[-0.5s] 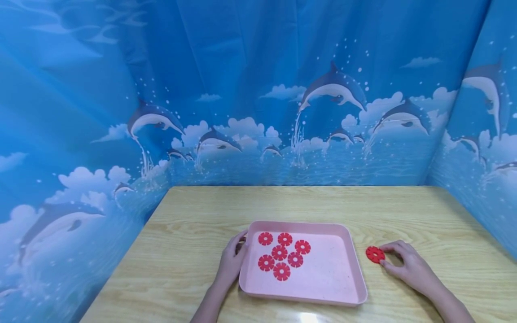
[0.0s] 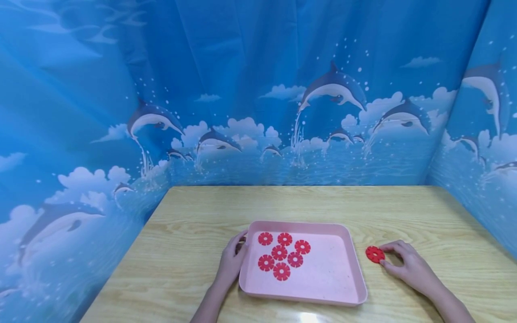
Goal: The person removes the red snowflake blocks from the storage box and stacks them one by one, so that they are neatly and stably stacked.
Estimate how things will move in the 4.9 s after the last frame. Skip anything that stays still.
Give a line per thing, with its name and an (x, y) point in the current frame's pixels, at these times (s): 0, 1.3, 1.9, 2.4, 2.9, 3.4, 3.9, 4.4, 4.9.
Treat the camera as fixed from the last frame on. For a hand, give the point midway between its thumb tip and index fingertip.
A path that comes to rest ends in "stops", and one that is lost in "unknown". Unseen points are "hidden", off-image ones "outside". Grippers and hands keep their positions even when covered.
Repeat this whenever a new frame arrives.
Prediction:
red snowflake block: (296, 259) (296, 259) (296, 259) (296, 259) (295, 260) (296, 260) (297, 259) (301, 257) (316, 250)
right hand: (379, 256) (381, 249) (322, 247) (299, 260) (297, 260) (297, 259) (299, 261) (303, 260) (320, 254)

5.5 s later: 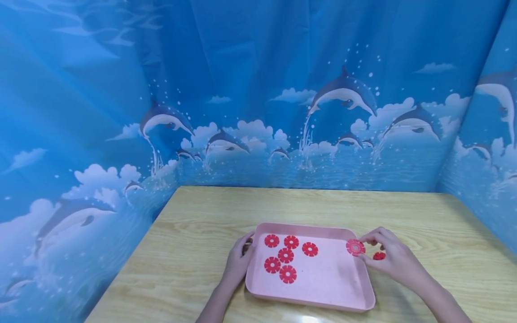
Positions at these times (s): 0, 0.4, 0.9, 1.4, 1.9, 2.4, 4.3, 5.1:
red snowflake block: (355, 248) (373, 248) (383, 253) (384, 259) stops
right hand: (360, 251) (379, 251) (389, 256) (392, 262) (390, 263) stops

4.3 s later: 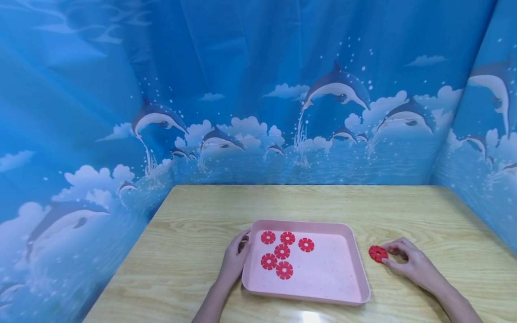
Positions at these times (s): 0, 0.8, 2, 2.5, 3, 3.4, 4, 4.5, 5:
red snowflake block: (306, 244) (306, 244) (306, 244) (306, 244) (306, 245) (308, 246) (320, 240) (339, 237) (362, 237)
right hand: (382, 255) (382, 254) (337, 240) (311, 245) (311, 246) (311, 248) (325, 242) (346, 239) (367, 239)

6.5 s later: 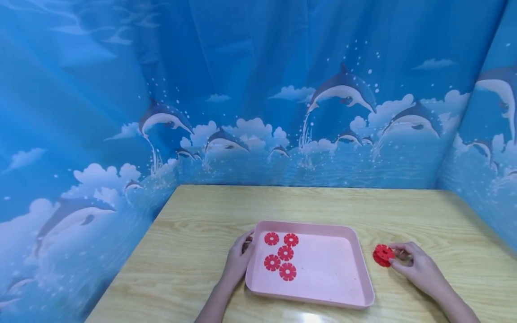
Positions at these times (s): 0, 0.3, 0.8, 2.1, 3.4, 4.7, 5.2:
right hand: (390, 254) (389, 256) (388, 257) (388, 256) (388, 257) (391, 245) (340, 238)

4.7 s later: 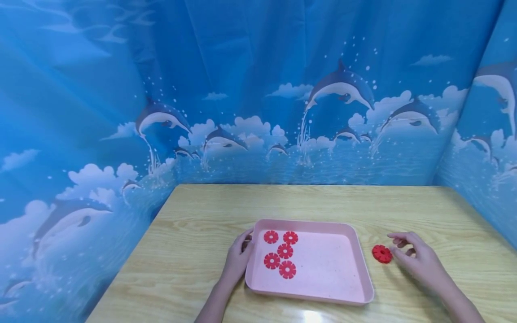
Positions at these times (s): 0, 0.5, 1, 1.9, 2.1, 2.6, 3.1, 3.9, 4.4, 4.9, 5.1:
red snowflake block: (288, 269) (288, 269) (288, 269) (287, 271) (287, 271) (289, 271) (297, 264) (327, 250) (351, 245) (370, 241) (375, 241)
right hand: (390, 242) (339, 235) (293, 262) (290, 271) (290, 271) (292, 271) (301, 267) (333, 253) (357, 247) (375, 243) (379, 243)

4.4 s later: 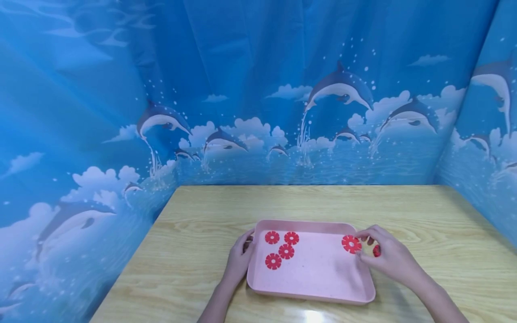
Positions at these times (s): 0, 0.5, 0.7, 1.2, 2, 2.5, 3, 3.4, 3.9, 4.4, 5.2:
red snowflake block: (351, 244) (371, 240) (375, 240) (384, 244) (384, 250) stops
right hand: (357, 247) (375, 242) (379, 242) (389, 246) (390, 251) (389, 252) (389, 252) (389, 252) (389, 252) (389, 252) (392, 244)

